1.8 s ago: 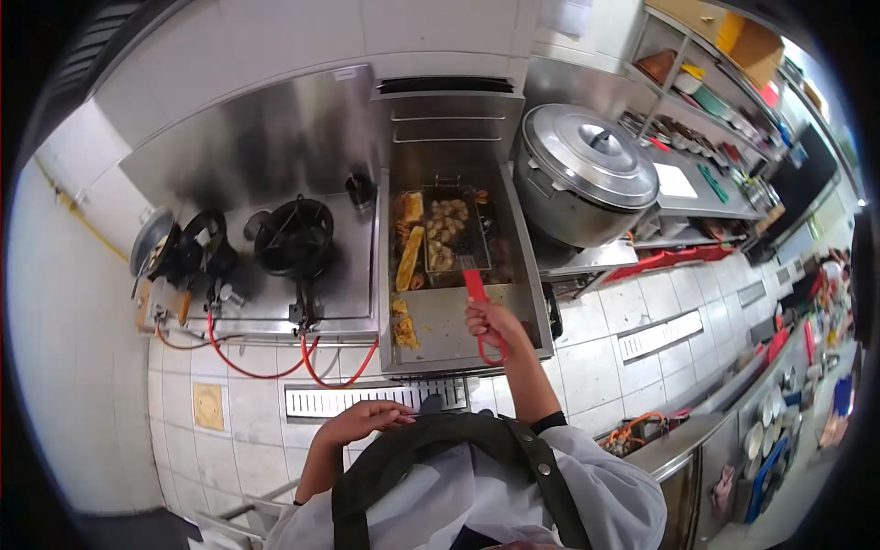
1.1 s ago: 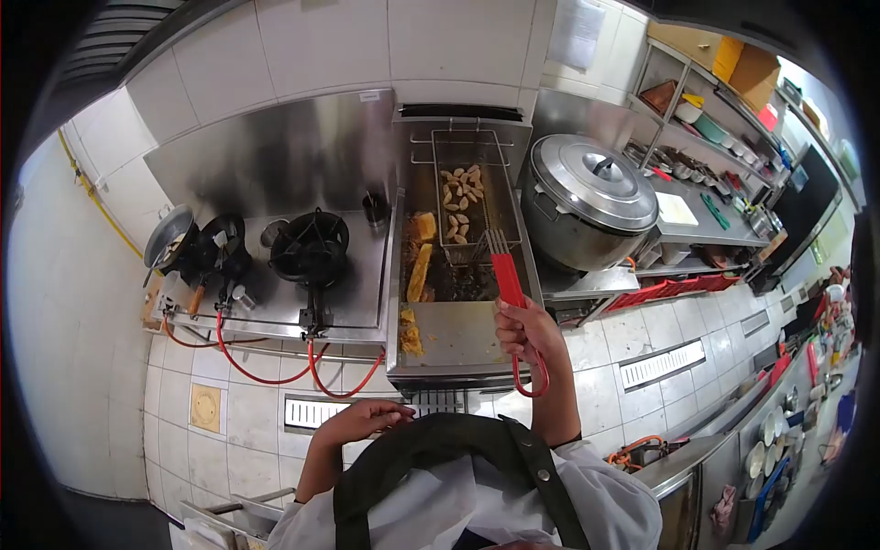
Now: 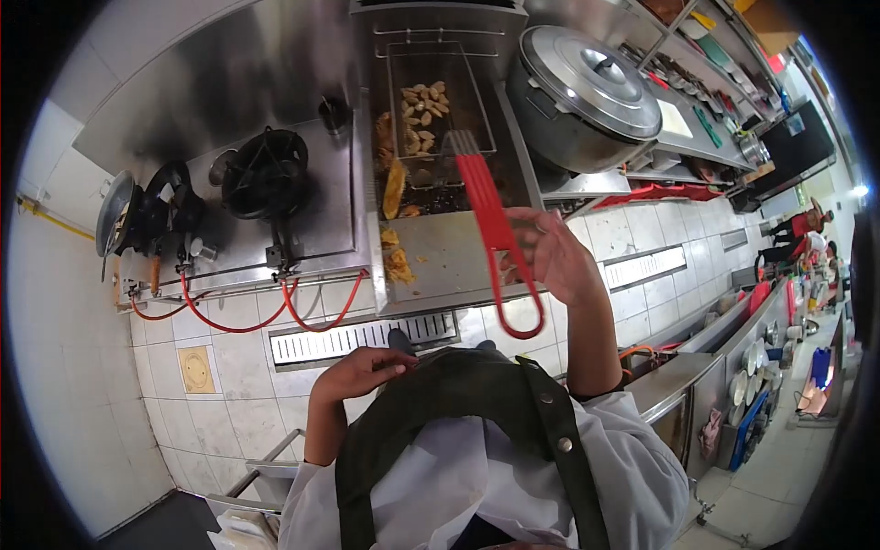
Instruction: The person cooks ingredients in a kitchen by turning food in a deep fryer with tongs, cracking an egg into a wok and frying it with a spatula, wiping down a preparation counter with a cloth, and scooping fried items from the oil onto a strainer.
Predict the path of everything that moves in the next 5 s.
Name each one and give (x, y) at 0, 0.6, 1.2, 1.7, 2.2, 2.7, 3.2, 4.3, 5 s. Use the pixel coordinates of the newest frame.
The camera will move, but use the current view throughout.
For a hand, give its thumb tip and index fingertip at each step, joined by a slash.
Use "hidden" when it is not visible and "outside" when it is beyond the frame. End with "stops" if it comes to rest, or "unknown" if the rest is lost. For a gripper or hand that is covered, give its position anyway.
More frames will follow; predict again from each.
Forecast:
metal tongs with red grips: (652, 76) (652, 76) (652, 76) (652, 76) (651, 71) (621, 107) (531, 210) (472, 263) (591, 206)
left hand: (403, 370)/(412, 363) (621, 333)/(617, 329) (654, 240)/(652, 241) (674, 172)/(669, 175) (681, 164)/(678, 165) (688, 187)/(683, 187) (651, 284)/(642, 280) (615, 340)/(608, 332) (637, 287)/(633, 281)
right hand: (557, 209)/(510, 215) (701, 277)/(698, 269) (698, 220)/(699, 213) (680, 101)/(680, 97) (658, 76)/(657, 74) (719, 116)/(714, 109) (569, 208)/(558, 200) (505, 256)/(490, 244) (612, 211)/(609, 201)

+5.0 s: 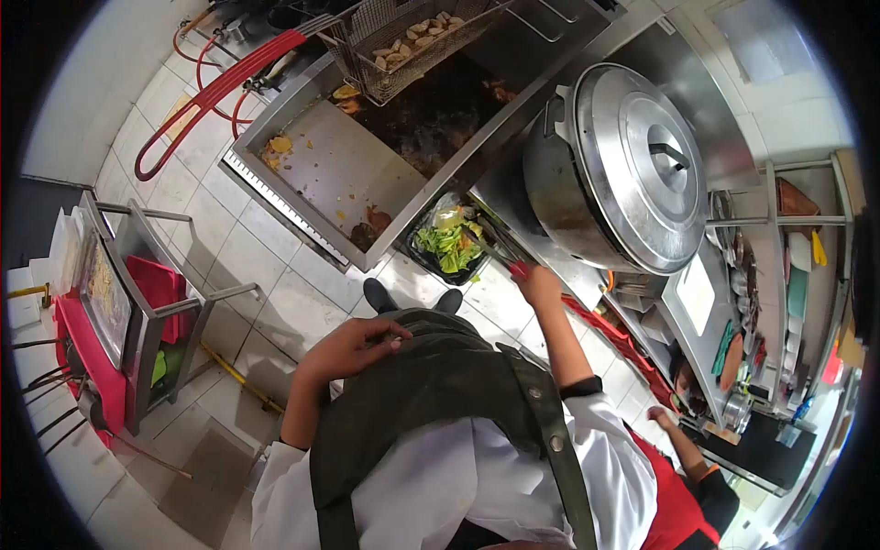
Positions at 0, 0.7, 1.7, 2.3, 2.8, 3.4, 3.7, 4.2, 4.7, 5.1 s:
metal tongs with red grips: (500, 253) (448, 150) (442, 102) (468, 115) (444, 127) (452, 128) (441, 141) (476, 98) (448, 106) (434, 95)
long yellow fried strip: (348, 92) (348, 92) (395, 97) (443, 71) stops
short yellow fried slab: hidden hidden hidden hidden hidden hidden hidden (430, 126) (397, 132) hidden
left hand: (392, 345)/(402, 338) (334, 328)/(348, 318) (431, 274)/(441, 267) (495, 279)/(502, 272) (529, 281)/(534, 271) (533, 282)/(536, 271) (525, 265)/(530, 255) (530, 259)/(539, 249) (522, 268)/(531, 256) (521, 270)/(529, 259)
right hand: (518, 281)/(530, 272) (481, 180)/(497, 158) (465, 109)/(476, 99) (498, 107)/(518, 99) (467, 118)/(476, 110) (479, 116)/(489, 103) (449, 141)/(460, 129) (507, 85)/(516, 83) (486, 98)/(492, 89) (466, 93)/(475, 81)

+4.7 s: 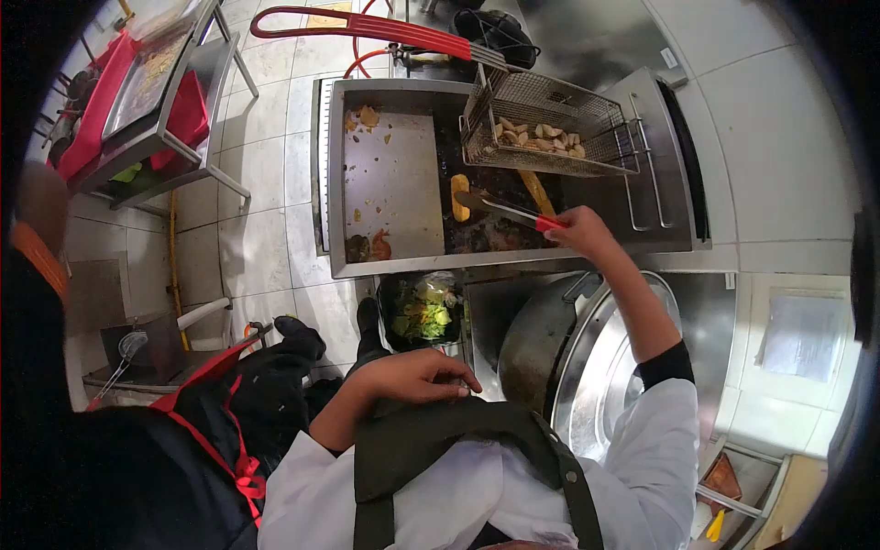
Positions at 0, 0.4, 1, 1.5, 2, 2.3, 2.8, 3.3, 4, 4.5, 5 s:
metal tongs with red grips: (514, 212) (514, 193) (520, 228) (546, 213) (543, 196) (572, 204) (567, 213) (550, 179) (545, 222) (537, 193) (520, 187)
short yellow fried slab: (461, 197) hidden hidden hidden hidden hidden hidden hidden (512, 219) stops
left hand: (461, 392)/(475, 388) (459, 394)/(472, 389) (459, 391)/(472, 386) (458, 394)/(473, 387) (455, 397)/(468, 393) (462, 408)/(474, 402) (465, 440)/(477, 431) (445, 423)/(460, 417) (453, 423)/(467, 416) (444, 426)/(458, 418) (429, 420)/(443, 411)
right hand: (549, 234)/(560, 230) (538, 216)/(553, 213) (546, 229)/(546, 224) (582, 219)/(589, 213) (571, 215)/(583, 208) (590, 222)/(604, 219) (586, 229)/(587, 224) (556, 201)/(561, 200) (564, 243)/(566, 237) (537, 217)/(549, 211) (523, 207)/(527, 207)

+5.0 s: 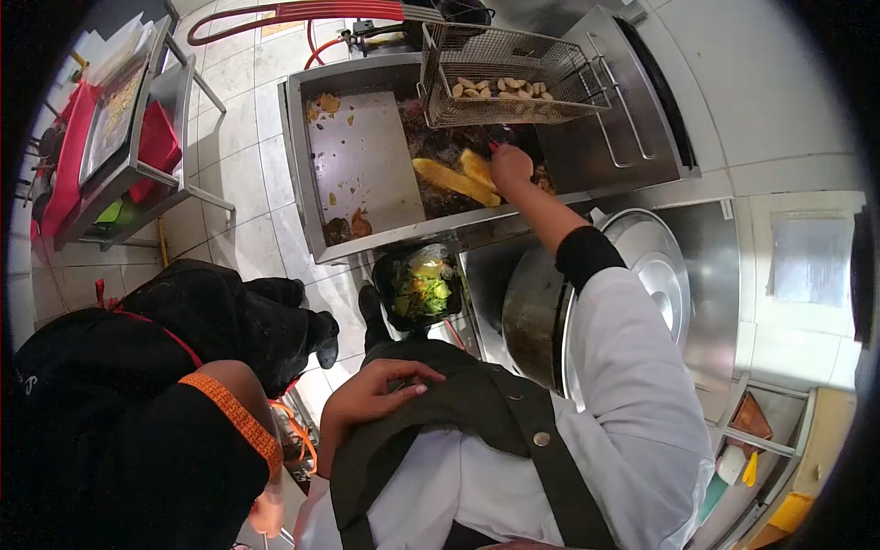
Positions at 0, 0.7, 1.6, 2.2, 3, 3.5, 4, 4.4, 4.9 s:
metal tongs with red grips: (491, 142) (402, 177) (469, 143) (396, 179) (493, 130) (475, 187) (411, 174) (511, 186) (534, 159)
left hand: (425, 388)/(438, 377) (446, 398)/(461, 388) (402, 401)/(417, 388) (422, 405)/(437, 394) (422, 402)/(433, 390) (432, 412)/(446, 400) (531, 337)/(549, 295) (542, 395)/(561, 389) (523, 393)/(537, 388)
right hand: (497, 162)/(501, 161) (441, 206)/(452, 191) (477, 148)/(480, 155) (440, 201)/(449, 211) (492, 144)/(507, 143) (500, 209)/(508, 199) (443, 211)/(449, 216) (534, 209)/(548, 205) (551, 169)/(561, 169)

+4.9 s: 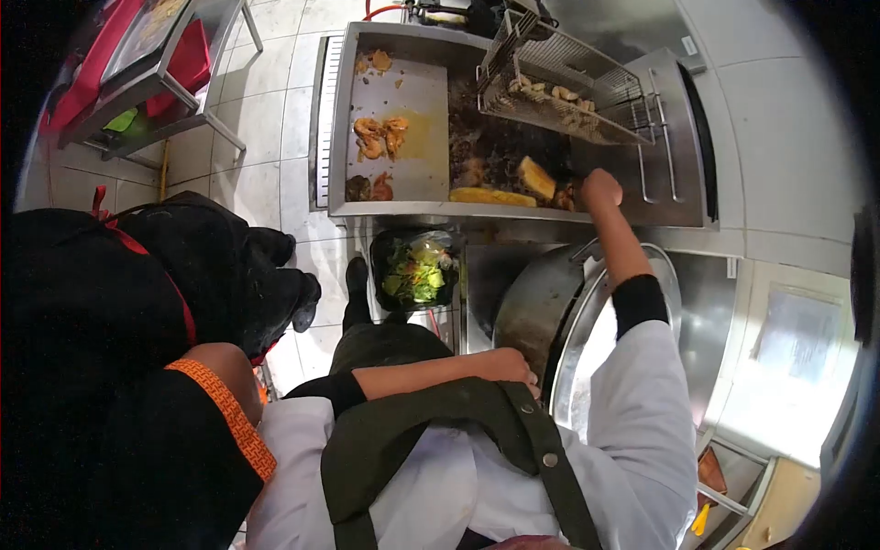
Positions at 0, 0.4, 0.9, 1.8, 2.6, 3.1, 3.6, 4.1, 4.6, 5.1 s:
metal tongs with red grips: (571, 172) (485, 162) (579, 187) (595, 187) (603, 189) (601, 185) (458, 137) (593, 175) (597, 176) (462, 137)
left hand: (518, 397)/(532, 396) (532, 406)/(540, 392) (522, 396)/(534, 399) (512, 395)/(543, 394) (522, 396)/(548, 396) (520, 388)/(545, 388) (526, 390)/(556, 388) (526, 393)/(556, 392) (533, 390)/(554, 385) (529, 391)/(548, 386)
right hand: (584, 185)/(593, 188) (524, 195)/(534, 185) (613, 208)/(627, 207) (623, 208)/(631, 206) (624, 205)/(636, 207) (625, 205)/(630, 204) (501, 170)/(509, 151) (613, 195)/(622, 197) (622, 201)/(625, 194) (506, 169)/(507, 145)

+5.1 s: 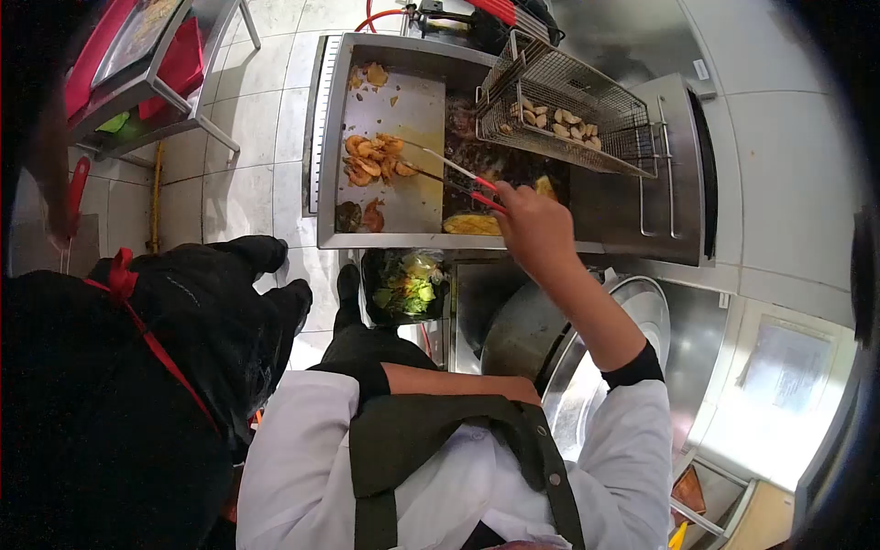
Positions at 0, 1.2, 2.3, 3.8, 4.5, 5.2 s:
metal tongs with red grips: (457, 177) (560, 228) (516, 205) (439, 208) (509, 172) (491, 170)
left hand: (512, 424)/(530, 420) (511, 435)/(525, 430) (458, 342)/(448, 333) (459, 415)/(460, 402) (448, 408)/(445, 397) (451, 409)/(451, 396)
right hand: (500, 215)/(503, 188) (586, 249)/(594, 236) (536, 224)/(551, 214) (489, 245)/(495, 223) (526, 185)/(521, 199) (511, 186)/(512, 195)

